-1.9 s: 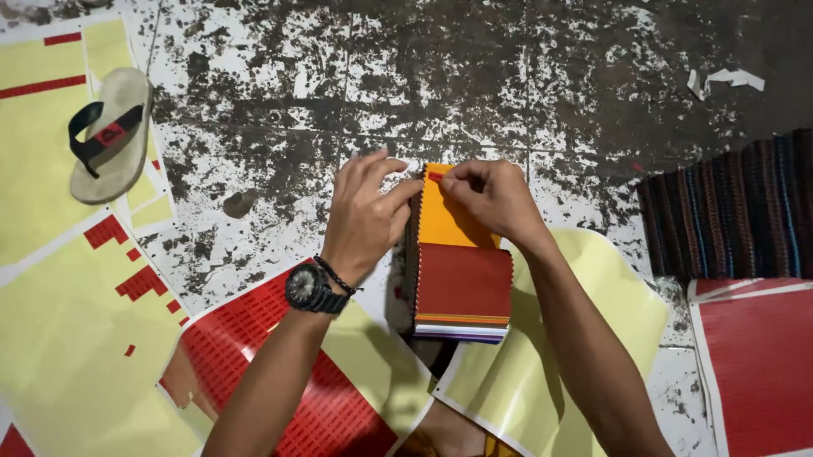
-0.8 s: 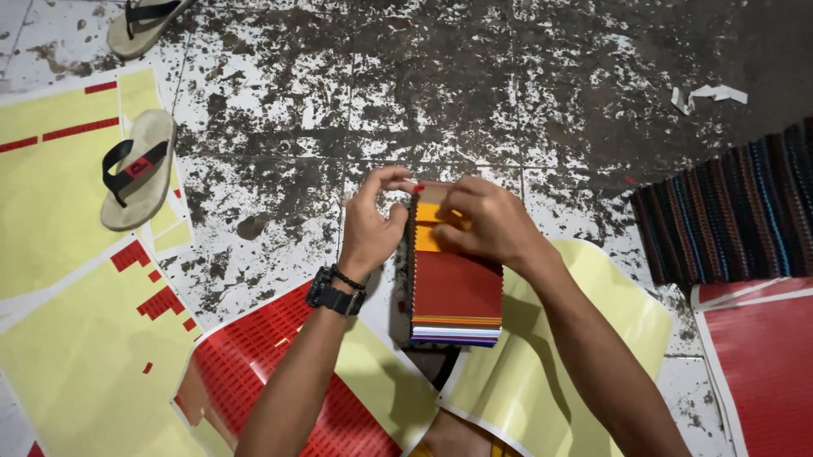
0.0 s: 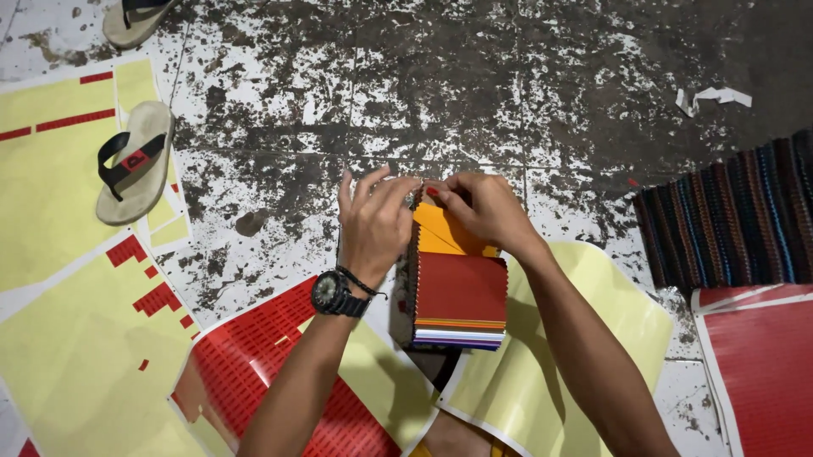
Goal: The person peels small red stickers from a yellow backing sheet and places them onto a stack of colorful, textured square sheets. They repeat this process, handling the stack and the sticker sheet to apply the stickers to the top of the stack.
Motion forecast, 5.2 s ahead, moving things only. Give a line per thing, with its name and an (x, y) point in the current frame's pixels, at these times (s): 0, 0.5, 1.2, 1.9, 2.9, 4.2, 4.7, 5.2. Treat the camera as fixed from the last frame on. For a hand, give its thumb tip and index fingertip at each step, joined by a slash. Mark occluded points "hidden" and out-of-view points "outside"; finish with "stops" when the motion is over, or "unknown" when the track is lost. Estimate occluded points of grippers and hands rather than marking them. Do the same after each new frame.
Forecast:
small red sticker: hidden hidden hidden hidden hidden (429, 212) (435, 189) (436, 187)
left hand: (397, 200)/(416, 180) (417, 198)/(428, 196) (386, 195)/(403, 177) (409, 204)/(423, 186) (400, 191)/(418, 191) (411, 207)/(421, 181) (398, 192)/(415, 191) (415, 194)/(437, 188)
right hand: (441, 197)/(441, 198) (453, 202)/(454, 185) (463, 213)/(463, 220) (444, 207)/(442, 203) (439, 198)/(439, 194) (446, 219)/(440, 212) (446, 195)/(440, 193) (450, 203)/(453, 184)

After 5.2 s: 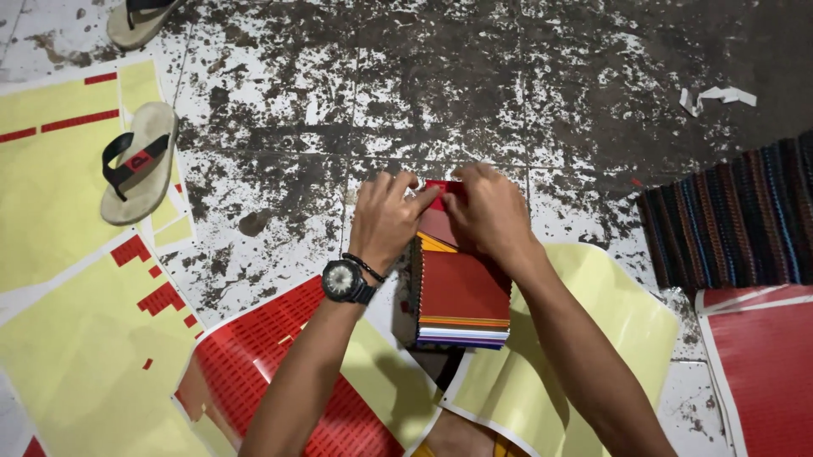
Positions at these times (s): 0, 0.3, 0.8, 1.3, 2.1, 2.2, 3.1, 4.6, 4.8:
small red sticker: hidden hidden (407, 226) (420, 210) (438, 188) (438, 188) hidden hidden hidden
small red sticker: hidden hidden hidden hidden hidden hidden (415, 233) (440, 191) hidden
left hand: (418, 193)/(439, 188) (399, 196)/(425, 185) (411, 174)/(425, 168) (438, 173)/(447, 173) (416, 192)/(432, 193) (414, 191)/(433, 193) (418, 165)/(441, 162) (410, 193)/(431, 192) (410, 201)/(421, 191)
right hand: (452, 203)/(455, 184) (454, 193)/(455, 192) (442, 232)/(439, 224) (438, 231)/(431, 226) (450, 202)/(451, 201) (449, 202)/(447, 197) (428, 235)/(423, 228) (464, 200)/(462, 182) (464, 194)/(469, 196)

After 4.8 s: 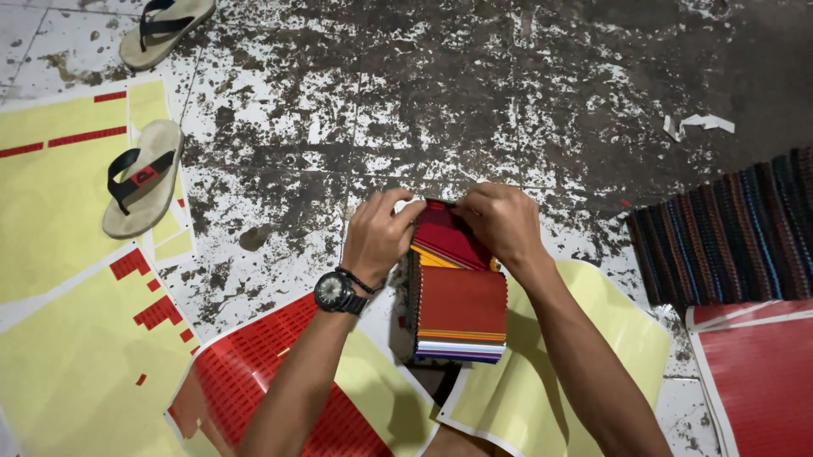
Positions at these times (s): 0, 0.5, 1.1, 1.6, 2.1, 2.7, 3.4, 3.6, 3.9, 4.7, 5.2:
yellow sticker backing sheet: (553, 371) (553, 371) (553, 371) (553, 371) (553, 371) (555, 439) (567, 417) (576, 418) (592, 427) (584, 427) (591, 428)
left hand: (410, 215)/(421, 205) (427, 199)/(437, 216) (419, 185)/(429, 209) (433, 231)/(437, 220) (483, 271)/(494, 259) (668, 415)/(656, 382) (635, 402)/(657, 385) (627, 397)/(636, 370) (646, 384)/(642, 381) (637, 377)/(624, 348) (643, 377)/(628, 334)
right hand: (461, 208)/(467, 211) (450, 263)/(452, 232) (461, 243)/(454, 218) (465, 336)/(461, 326) (643, 370)/(661, 356) outside/(630, 456) (637, 381)/(652, 382) (642, 381)/(655, 381) (645, 394)/(658, 379) (641, 370)/(651, 370) (644, 394)/(648, 382)

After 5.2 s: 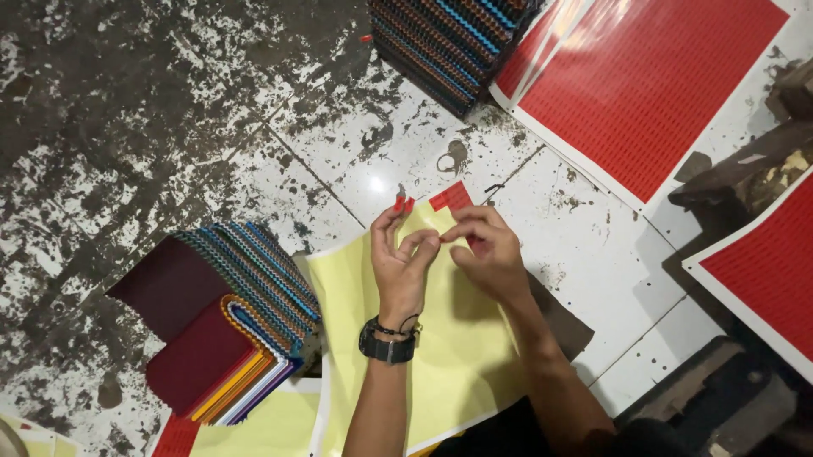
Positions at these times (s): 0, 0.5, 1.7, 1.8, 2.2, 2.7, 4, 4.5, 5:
yellow sticker backing sheet: (422, 322) (419, 323) (412, 331) (411, 328) (413, 326) (392, 325) stops
small red sticker: hidden hidden hidden hidden hidden (404, 241) (123, 397) (125, 312) (123, 288)
left hand: (434, 239)/(401, 209) (430, 244)/(396, 217) (434, 249)/(405, 223) (434, 251)/(407, 224) (436, 253)/(414, 226) (346, 265)/(343, 223) (29, 449)/(104, 411) (26, 409)/(59, 365) (100, 333)/(109, 316)
right hand: (451, 246)/(446, 235) (439, 213)/(444, 209) (434, 216)/(443, 208) (435, 217)/(443, 212) (437, 217)/(443, 210) (423, 301)/(438, 292) (133, 391)/(129, 392) (117, 322)/(120, 312) (120, 292)/(121, 288)

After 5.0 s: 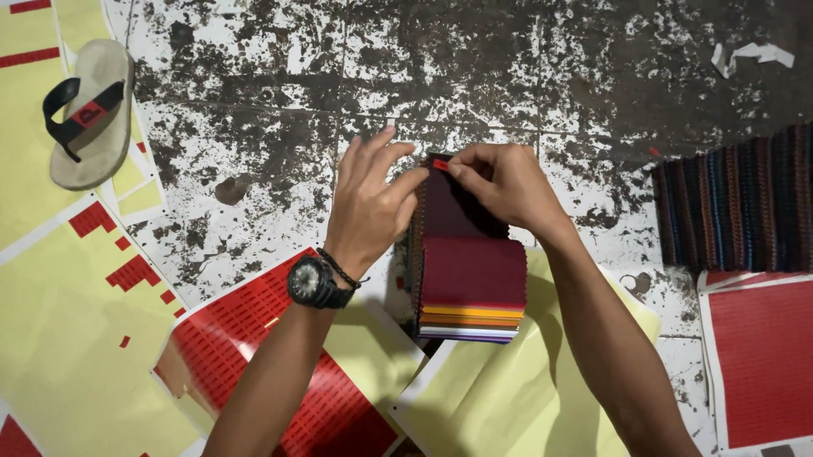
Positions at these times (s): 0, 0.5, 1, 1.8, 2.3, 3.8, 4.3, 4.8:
small red sticker: hidden hidden hidden hidden hidden (438, 183) (442, 165) (446, 167)
small red sticker: hidden hidden hidden hidden hidden (424, 195) (417, 184) (410, 174)
left hand: (406, 182)/(422, 176) (418, 178)/(436, 172) (400, 163)/(423, 148) (418, 183)/(438, 156) (396, 171)/(423, 152) (411, 191)/(424, 143) (404, 170)/(423, 168) (418, 175)/(437, 169)
right hand: (456, 171)/(451, 167) (454, 181)/(450, 172) (465, 170)/(466, 165) (454, 182)/(450, 175) (450, 171)/(451, 169) (453, 196)/(450, 190) (453, 178)/(450, 180) (469, 175)/(463, 146)

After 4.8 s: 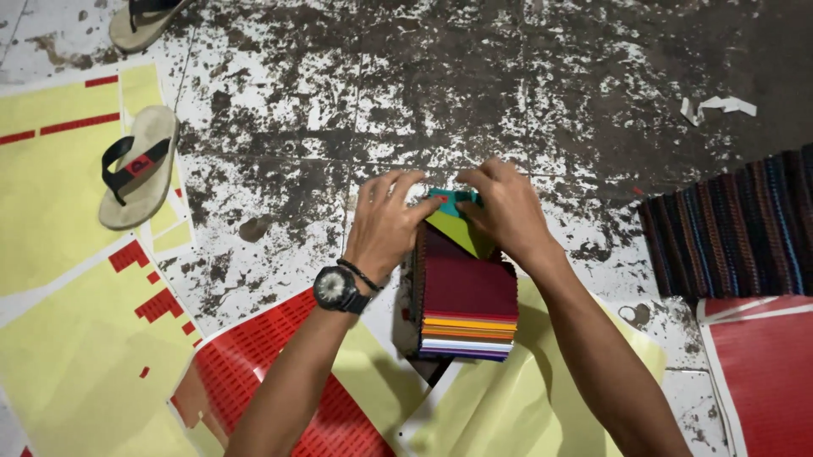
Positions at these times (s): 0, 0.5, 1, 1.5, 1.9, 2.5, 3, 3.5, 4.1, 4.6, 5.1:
small red sticker: (412, 205) (406, 195) (442, 217) (444, 199) (440, 200) hidden hidden hidden hidden hidden hidden
small red sticker: hidden hidden hidden hidden hidden (377, 237) (386, 234) (413, 217) (444, 197) (443, 200) hidden
left hand: (420, 206)/(436, 202) (400, 205)/(417, 173) (429, 219)/(449, 187) (412, 209)/(433, 201) (393, 193)/(407, 168) (387, 177)/(405, 174) (397, 175)/(412, 174) (435, 149)/(474, 160) (412, 196)/(426, 196) (419, 197)/(435, 201) (410, 203)/(423, 194)
right hand: (465, 208)/(459, 183) (459, 243)/(462, 238) (454, 223)/(452, 220) (451, 208)/(450, 207) (465, 205)/(464, 197) (453, 248)/(460, 230) (461, 236)/(451, 214) (448, 223)/(441, 219) (454, 206)/(452, 207) (473, 206)/(472, 178) (475, 217)/(473, 214)

